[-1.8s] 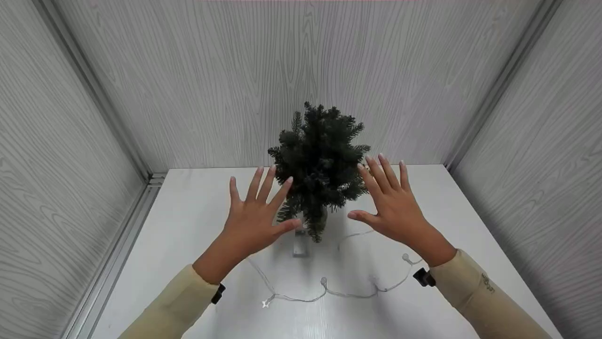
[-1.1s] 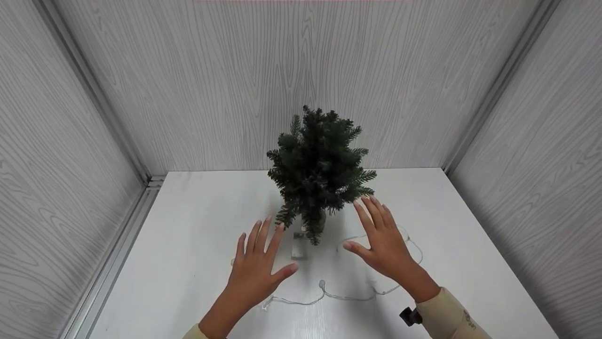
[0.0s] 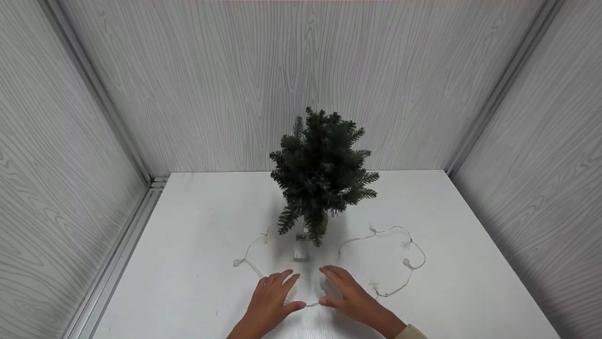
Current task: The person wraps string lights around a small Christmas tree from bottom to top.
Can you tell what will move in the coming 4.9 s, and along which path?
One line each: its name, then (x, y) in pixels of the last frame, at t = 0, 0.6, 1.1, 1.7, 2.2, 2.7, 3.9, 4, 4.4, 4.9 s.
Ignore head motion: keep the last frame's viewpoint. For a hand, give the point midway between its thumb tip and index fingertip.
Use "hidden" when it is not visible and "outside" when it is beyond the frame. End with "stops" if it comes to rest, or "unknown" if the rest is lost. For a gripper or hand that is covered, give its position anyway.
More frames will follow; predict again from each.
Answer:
white string lights: (378, 296) (369, 302) (371, 305) (323, 286) (342, 275) (353, 269) (345, 261) (342, 258) (346, 252) (372, 247)
left hand: (298, 284) (290, 303) (301, 299) (295, 289) (284, 281) (276, 275) (259, 208) (261, 205) (273, 198) (286, 212)
right hand: (316, 278) (308, 294) (307, 298) (328, 282) (347, 267) (363, 257) (361, 264) (363, 263) (375, 261) (400, 251)

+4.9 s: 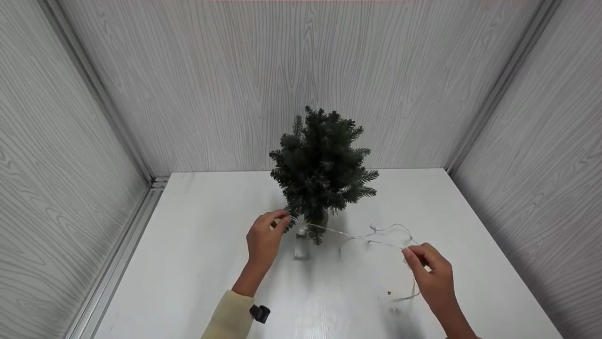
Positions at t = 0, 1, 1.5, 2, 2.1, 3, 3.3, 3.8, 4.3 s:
white string lights: (369, 241) (393, 217) (394, 205) (386, 211) (381, 215) (387, 218) (396, 213) (400, 206) (406, 197)
left hand: (286, 210) (312, 217) (313, 214) (325, 215) (338, 215) (377, 210) (382, 203) (389, 189) (394, 170)
right hand: (400, 249) (423, 214) (422, 197) (408, 202) (401, 205) (386, 220) (396, 222) (402, 225) (404, 223)

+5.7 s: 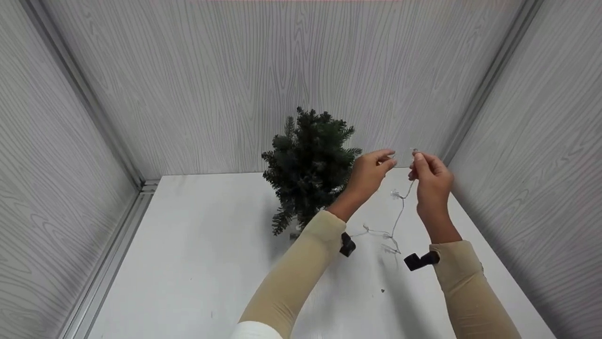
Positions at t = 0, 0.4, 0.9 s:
white string lights: (404, 197) (400, 195) (405, 169)
left hand: (392, 151) (401, 142) (390, 140)
right hand: (410, 150) (402, 149) (400, 172)

